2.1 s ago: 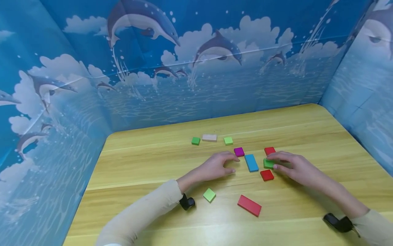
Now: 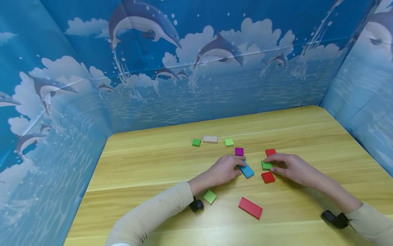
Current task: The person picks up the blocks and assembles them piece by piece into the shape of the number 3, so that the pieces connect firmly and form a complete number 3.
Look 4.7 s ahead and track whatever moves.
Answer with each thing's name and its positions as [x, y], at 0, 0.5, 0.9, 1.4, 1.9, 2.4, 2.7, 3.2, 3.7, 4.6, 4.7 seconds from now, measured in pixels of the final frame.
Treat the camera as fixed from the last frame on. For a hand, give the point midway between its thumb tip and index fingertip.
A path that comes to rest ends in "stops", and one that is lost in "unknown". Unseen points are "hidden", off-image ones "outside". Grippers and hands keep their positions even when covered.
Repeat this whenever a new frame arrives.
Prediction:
blue rectangular block: [246, 169] [243, 171] [240, 169] [233, 169] [223, 168] [215, 169] stops
green square block: [266, 165] [266, 165] [264, 164] [266, 163] [266, 164] [266, 163] [267, 164] [263, 164] [255, 164] [242, 168] [241, 168]
left hand: [250, 169] [245, 169] [241, 167] [235, 169] [225, 169] [218, 170] stops
right hand: [274, 167] [273, 167] [271, 166] [272, 165] [273, 165] [273, 165] [273, 165] [270, 166] [261, 165] [249, 167] [247, 168]

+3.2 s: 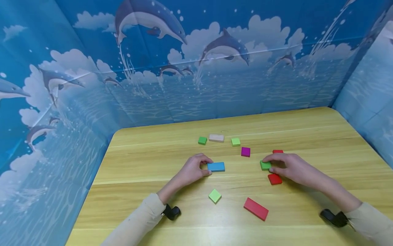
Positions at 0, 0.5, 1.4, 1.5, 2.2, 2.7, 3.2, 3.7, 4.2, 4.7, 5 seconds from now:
green square block: [265, 165] [257, 165] [244, 167] [242, 168] [235, 167] [230, 167] stops
right hand: [272, 167] [263, 166] [250, 168] [249, 168] [241, 168] [237, 168] [234, 169] [234, 169] [245, 162] [250, 155] [250, 153]

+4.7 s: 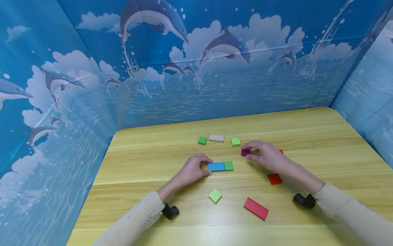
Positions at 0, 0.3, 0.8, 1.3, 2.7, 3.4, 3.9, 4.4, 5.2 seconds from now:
purple square block: [245, 152] [246, 151] [245, 152] [244, 153] [231, 156] [229, 157] stops
right hand: [250, 154] [250, 152] [251, 152] [249, 153] [236, 156] [234, 157] stops

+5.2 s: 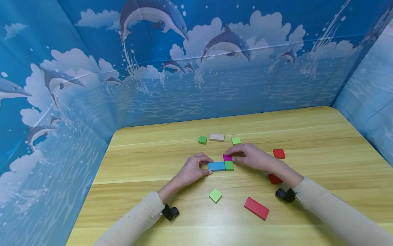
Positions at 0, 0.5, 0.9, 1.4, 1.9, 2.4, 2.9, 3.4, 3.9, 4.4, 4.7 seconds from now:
red square block: [275, 179] [275, 179] [275, 179] [275, 179] [275, 180] [275, 180] [269, 178] [258, 178] [248, 175] [241, 176] [239, 178]
right hand: [234, 158] [245, 156] [256, 157] [266, 165] [274, 178] [276, 182] [271, 180] [261, 179] [252, 175] [246, 178] [244, 180]

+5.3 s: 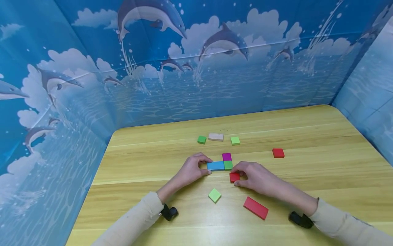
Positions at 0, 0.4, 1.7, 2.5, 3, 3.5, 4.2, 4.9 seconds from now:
right hand: [238, 179] [240, 179] [237, 173] [240, 172] [253, 171] [265, 167] [277, 155] [280, 150]

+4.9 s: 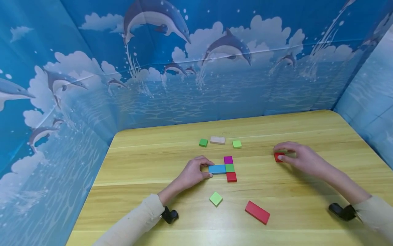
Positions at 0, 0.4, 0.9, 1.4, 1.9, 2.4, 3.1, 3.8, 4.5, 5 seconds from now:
red square block: [279, 157] [279, 157] [279, 159] [275, 162] [271, 165] [269, 167] [257, 173] [251, 180] [244, 184] [238, 188]
right hand: [282, 155] [284, 157] [283, 161] [279, 163] [275, 165] [274, 168] [262, 174] [256, 182] [249, 186] [242, 189]

